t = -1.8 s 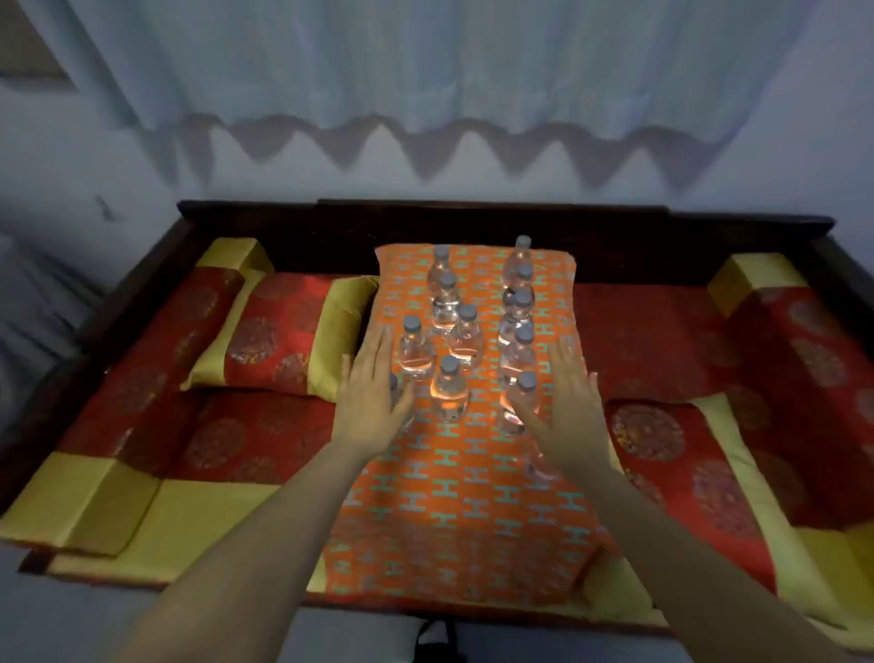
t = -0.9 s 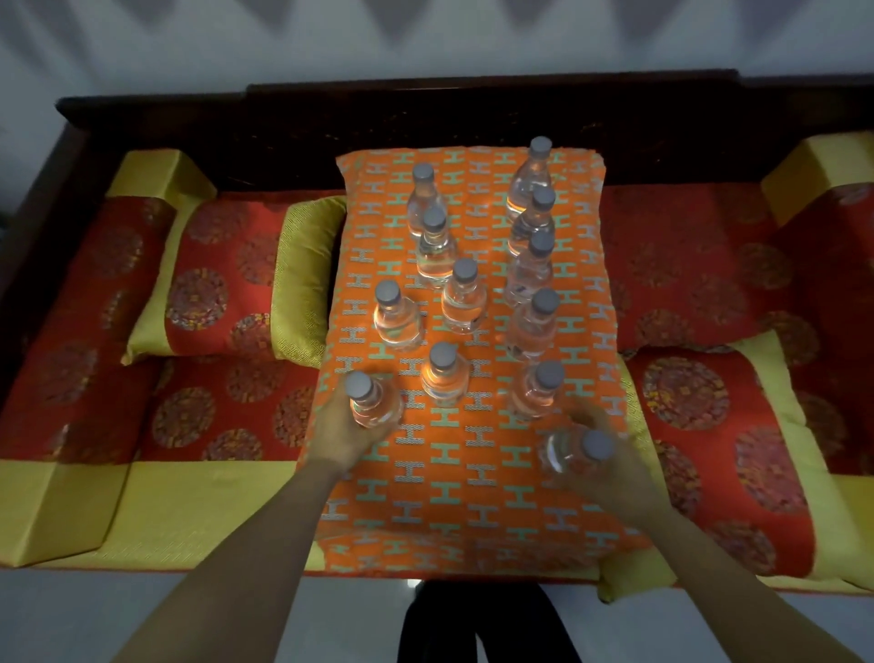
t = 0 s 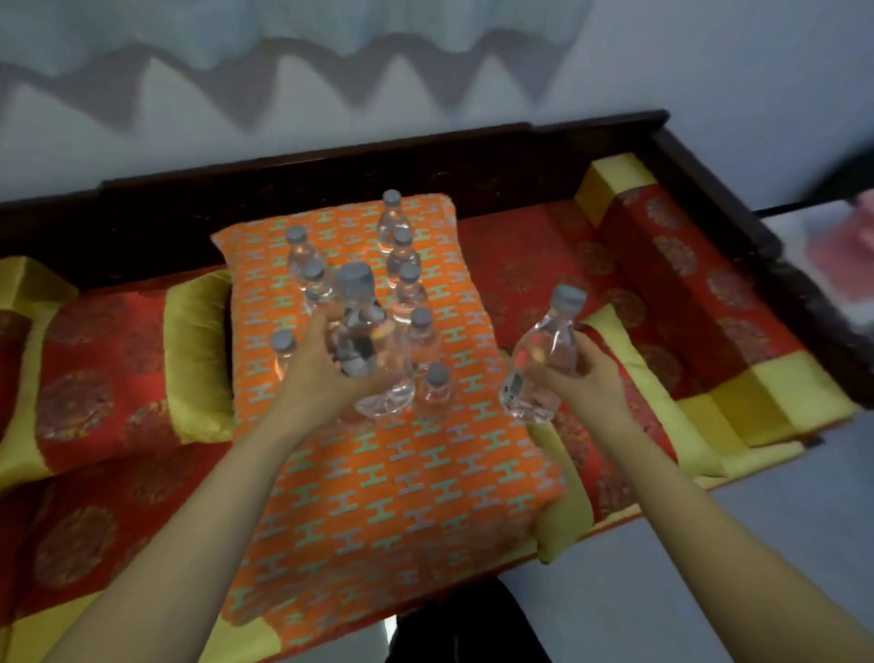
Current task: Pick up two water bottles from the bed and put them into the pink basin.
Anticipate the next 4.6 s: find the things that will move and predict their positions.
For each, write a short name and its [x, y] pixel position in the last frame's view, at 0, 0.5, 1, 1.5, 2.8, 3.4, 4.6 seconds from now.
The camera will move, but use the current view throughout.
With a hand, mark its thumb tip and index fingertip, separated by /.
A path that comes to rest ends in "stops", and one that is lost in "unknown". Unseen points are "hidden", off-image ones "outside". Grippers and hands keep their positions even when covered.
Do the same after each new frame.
clear water bottle with gray cap: [369, 342] [810, 366] outside outside outside outside outside
clear water bottle with gray cap: [544, 355] outside outside outside outside outside outside
left hand: [406, 376]/[367, 314] [802, 411]/[760, 344] outside outside outside outside outside
right hand: [524, 370]/[537, 347] outside outside outside outside outside outside

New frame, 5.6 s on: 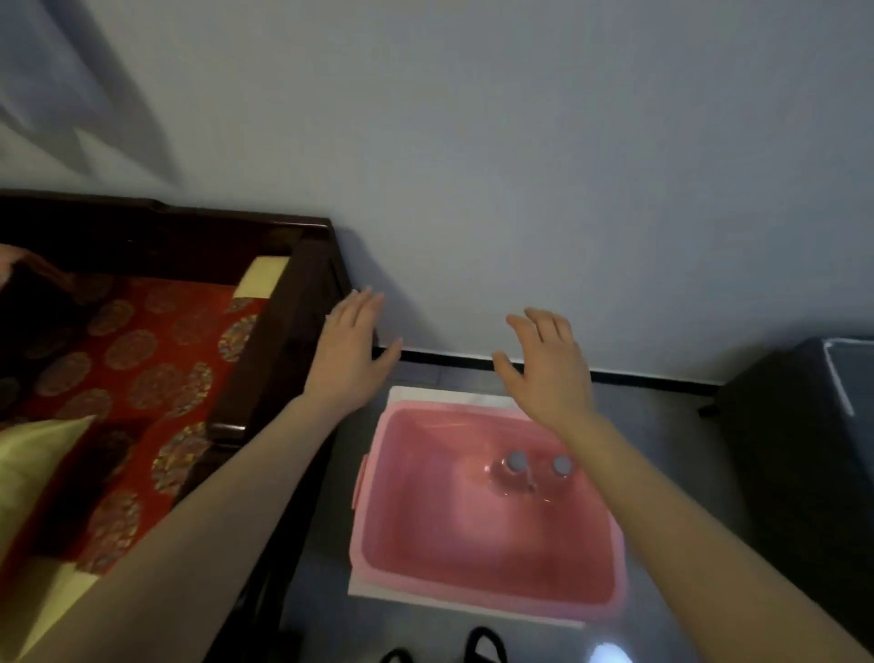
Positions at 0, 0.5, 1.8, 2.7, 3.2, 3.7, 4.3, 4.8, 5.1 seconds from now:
left hand: [396, 340]/[377, 299] outside outside outside outside outside outside outside outside
right hand: [501, 355]/[514, 330] outside outside outside unknown

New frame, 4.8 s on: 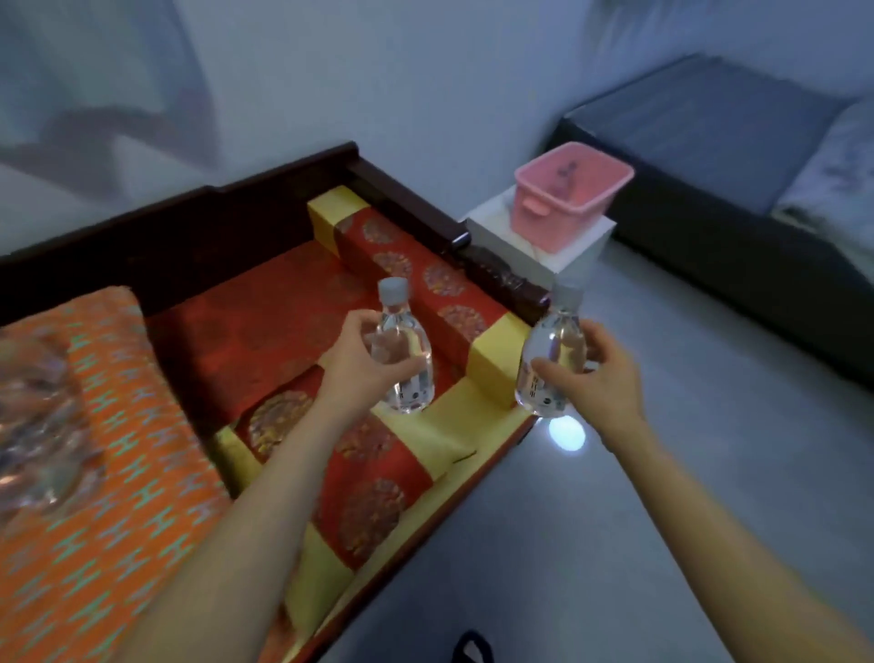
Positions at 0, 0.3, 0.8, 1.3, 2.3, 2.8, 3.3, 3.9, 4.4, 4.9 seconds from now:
clear water bottle with gray cap: [402, 347] [501, 288] [579, 202] [621, 155] [584, 145] [560, 187] [547, 198] [549, 189] stops
clear water bottle with gray cap: [552, 351] [656, 306] [689, 235] [717, 180] [650, 135] [596, 184] [575, 203] [574, 203] [581, 198] [586, 197]
left hand: [425, 360]/[392, 326] [528, 300]/[496, 269] [603, 207]/[576, 183] [643, 157]/[617, 137] [605, 143]/[582, 131] [577, 182]/[560, 175] [560, 195]/[545, 184] [558, 182]/[552, 177] [558, 182]/[552, 177] [554, 107]/[546, 112]
right hand: [533, 363]/[560, 325] [649, 309]/[678, 276] [683, 224]/[711, 202] [719, 168]/[742, 142] [660, 122]/[662, 106] [601, 169]/[601, 161] [584, 184]/[580, 178] [588, 182]/[579, 179] [588, 175]/[575, 167] [602, 84]/[586, 90]

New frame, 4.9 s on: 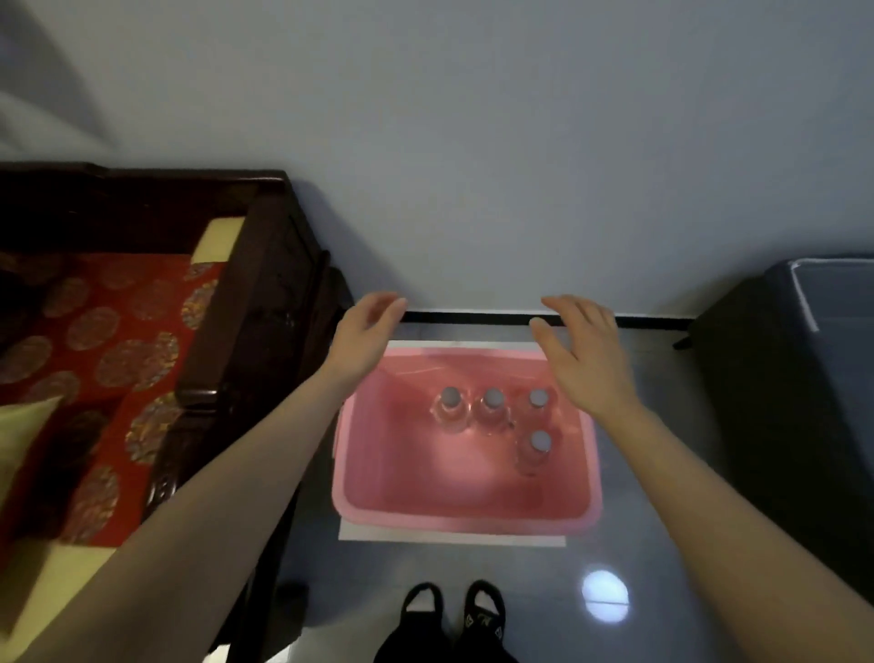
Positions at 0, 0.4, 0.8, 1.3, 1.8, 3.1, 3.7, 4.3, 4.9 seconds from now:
left hand: [403, 304]/[403, 301] outside unknown
right hand: [537, 322]/[543, 302] [232, 315]/[255, 259] outside unknown

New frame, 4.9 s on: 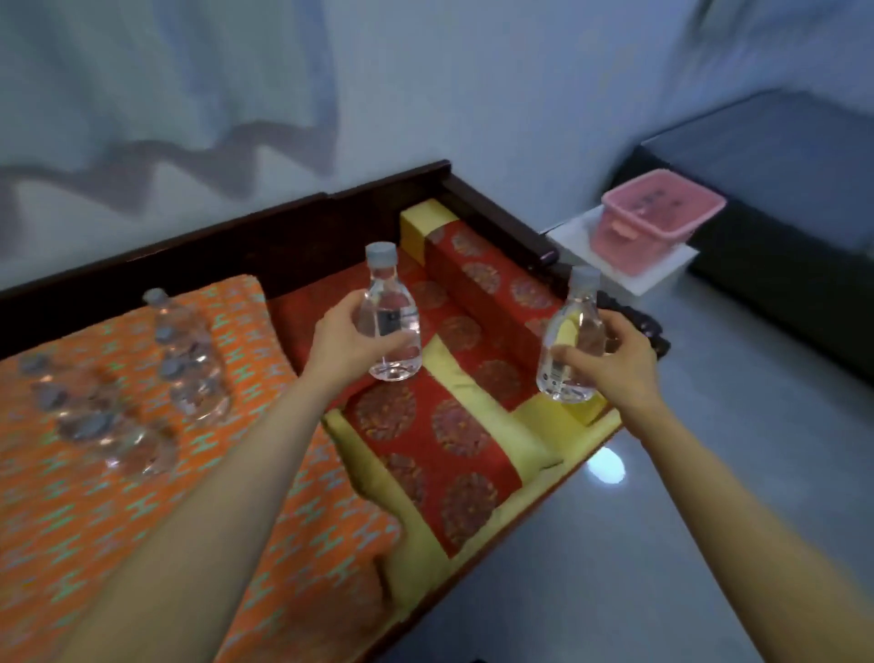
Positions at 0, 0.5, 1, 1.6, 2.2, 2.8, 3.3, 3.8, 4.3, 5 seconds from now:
clear water bottle with gray cap: [389, 314] [614, 265] [710, 227] [765, 187] [699, 174] [661, 191] [627, 221] [620, 230] [631, 214] [632, 216]
clear water bottle with gray cap: [572, 338] [819, 310] outside outside [774, 157] [701, 183] [667, 210] [665, 215] [663, 213] [676, 209]
left hand: [415, 336]/[391, 306] [641, 287]/[612, 256] [732, 244]/[710, 219] [791, 200]/[763, 181] [720, 178]/[696, 165] [680, 193]/[659, 183] [644, 217]/[623, 216] [638, 229]/[611, 222] [637, 210]/[633, 209] [644, 160]/[628, 156]
right hand: [550, 349]/[576, 320] [790, 316]/[824, 293] [864, 260]/outside outside [768, 166]/[769, 150] [699, 190]/[699, 183] [668, 218]/[663, 208] [666, 220]/[659, 211] [681, 218]/[670, 214] [674, 142]/[659, 139]

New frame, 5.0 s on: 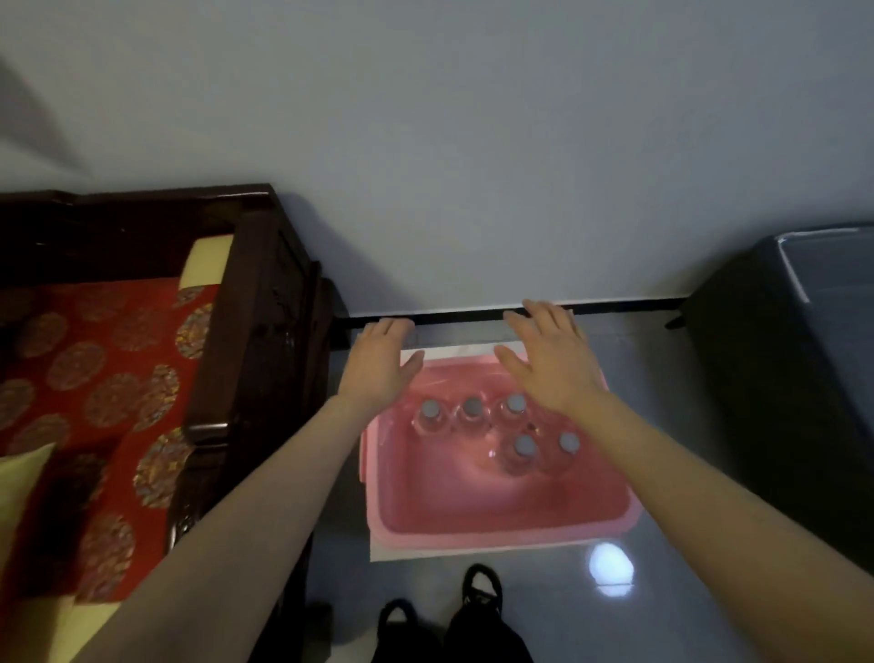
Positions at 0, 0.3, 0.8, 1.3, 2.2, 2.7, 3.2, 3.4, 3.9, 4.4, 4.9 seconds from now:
left hand: [419, 354]/[407, 327] [203, 363]/[177, 315] outside unknown
right hand: [501, 348]/[510, 315] [333, 329]/[352, 285] outside outside outside outside outside outside outside outside outside

